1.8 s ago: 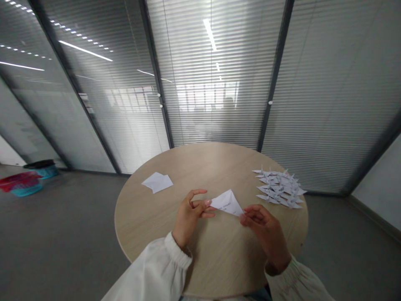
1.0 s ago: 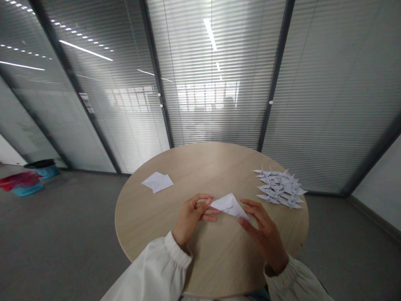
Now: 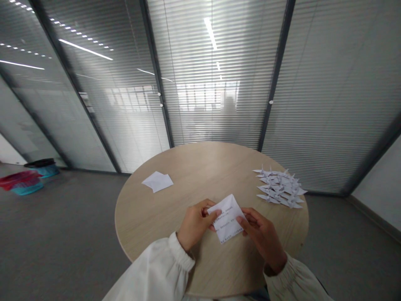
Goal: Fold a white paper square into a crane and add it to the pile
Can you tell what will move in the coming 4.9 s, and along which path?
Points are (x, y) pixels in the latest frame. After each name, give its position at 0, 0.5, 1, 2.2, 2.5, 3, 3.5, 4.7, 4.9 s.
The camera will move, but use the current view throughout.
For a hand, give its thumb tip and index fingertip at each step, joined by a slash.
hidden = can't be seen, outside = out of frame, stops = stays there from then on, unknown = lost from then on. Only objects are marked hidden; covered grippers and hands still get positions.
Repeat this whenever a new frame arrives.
white origami paper: (227, 218) (220, 213) (223, 219) (222, 231) (222, 231) (220, 234) (224, 222) (235, 211) (233, 212)
left hand: (223, 212)/(220, 213) (216, 205)/(214, 209) (223, 214)/(216, 207) (229, 226)/(225, 218) (229, 225)/(226, 226) (227, 225)/(223, 232) (217, 204)/(225, 217) (224, 222)/(227, 200) (223, 220)/(225, 203)
right hand: (238, 217)/(235, 214) (234, 226)/(232, 209) (236, 225)/(232, 217) (235, 229)/(233, 219) (232, 233)/(230, 220) (232, 233)/(230, 226) (237, 224)/(237, 218) (245, 216)/(245, 209) (243, 216)/(245, 211)

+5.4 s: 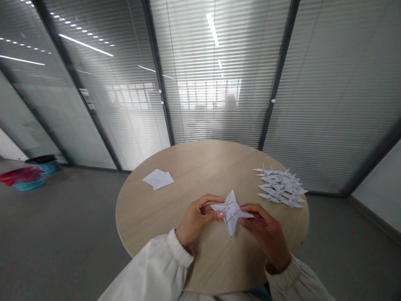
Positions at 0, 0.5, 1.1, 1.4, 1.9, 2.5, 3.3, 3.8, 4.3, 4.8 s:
left hand: (226, 216)/(225, 203) (226, 217)/(227, 205) (222, 211)/(223, 203) (225, 214)/(224, 202) (224, 206)/(222, 213) (225, 212)/(226, 202) (225, 215)/(227, 211) (225, 214)/(226, 203) (228, 222)/(236, 212) (228, 221)/(235, 214)
right hand: (242, 218)/(243, 212) (244, 217)/(245, 211) (245, 216)/(245, 210) (244, 216)/(245, 211) (246, 214)/(242, 218) (246, 211)/(239, 209) (238, 221)/(233, 211) (239, 221)/(233, 215) stops

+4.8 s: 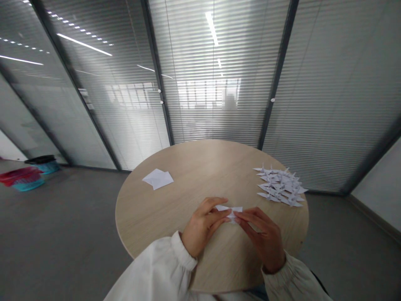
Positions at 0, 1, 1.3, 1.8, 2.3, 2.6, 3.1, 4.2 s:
white origami paper: (232, 213) (231, 211) (232, 211) (233, 209) (232, 220) (227, 220) (230, 213) (230, 212)
left hand: (227, 220)/(235, 213) (218, 206)/(223, 203) (230, 220)/(225, 204) (226, 209)/(227, 214) (225, 210)/(229, 215) (222, 207)/(223, 205) (225, 212)/(224, 199) (226, 217)/(227, 205)
right hand: (240, 220)/(234, 216) (243, 216)/(239, 213) (244, 216)/(240, 211) (251, 213)/(242, 202) (243, 216)/(237, 206) (239, 218)/(233, 210) (243, 215)/(238, 209) (241, 217)/(237, 212)

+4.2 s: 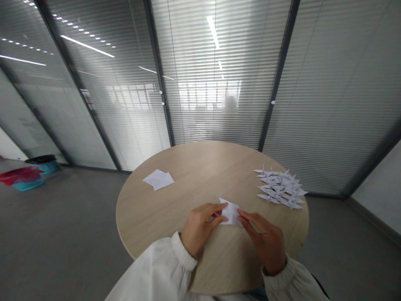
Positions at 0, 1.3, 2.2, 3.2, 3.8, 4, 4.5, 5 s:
white origami paper: (231, 213) (231, 216) (230, 223) (231, 222) (231, 220) stops
left hand: (227, 219)/(227, 207) (226, 216)/(228, 214) (229, 220)/(232, 222) (229, 230)/(233, 210) (230, 230)/(232, 208) (229, 225)/(231, 205) (229, 226)/(236, 208) (228, 230)/(236, 209)
right hand: (242, 219)/(237, 214) (241, 221)/(236, 218) (235, 221)/(234, 221) (233, 224)/(237, 219) (235, 223)/(237, 219) (232, 227)/(235, 217) (231, 228)/(235, 216) (234, 226)/(236, 216)

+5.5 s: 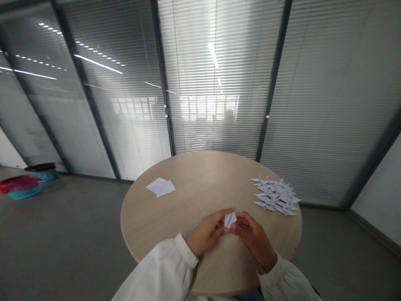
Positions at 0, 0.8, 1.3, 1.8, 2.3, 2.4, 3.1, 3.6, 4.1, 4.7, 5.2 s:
white origami paper: (231, 221) (232, 225) (233, 224) (234, 228) (233, 228) (231, 225) (230, 227) (229, 230) stops
left hand: (229, 230)/(234, 210) (227, 223)/(230, 215) (229, 224)/(232, 222) (231, 227)/(233, 224) (229, 223)/(231, 221) (231, 228)/(231, 218) (230, 225)/(232, 226) (227, 223)/(229, 226) stops
right hand: (232, 224)/(233, 220) (233, 223)/(235, 219) (236, 222)/(235, 220) (234, 227)/(235, 224) (232, 226)/(230, 228) (232, 226)/(230, 228) (231, 226)/(229, 229) (230, 228)/(228, 230) (228, 231)/(227, 234) (229, 228)/(228, 229) (228, 229)/(226, 232)

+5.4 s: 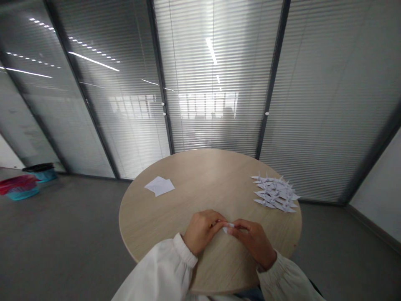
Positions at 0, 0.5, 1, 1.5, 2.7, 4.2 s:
right hand: (227, 228)/(226, 231) (227, 231)/(226, 235) (226, 236)/(226, 239) (233, 222)/(231, 231) (230, 226)/(234, 238) (225, 232)/(228, 244)

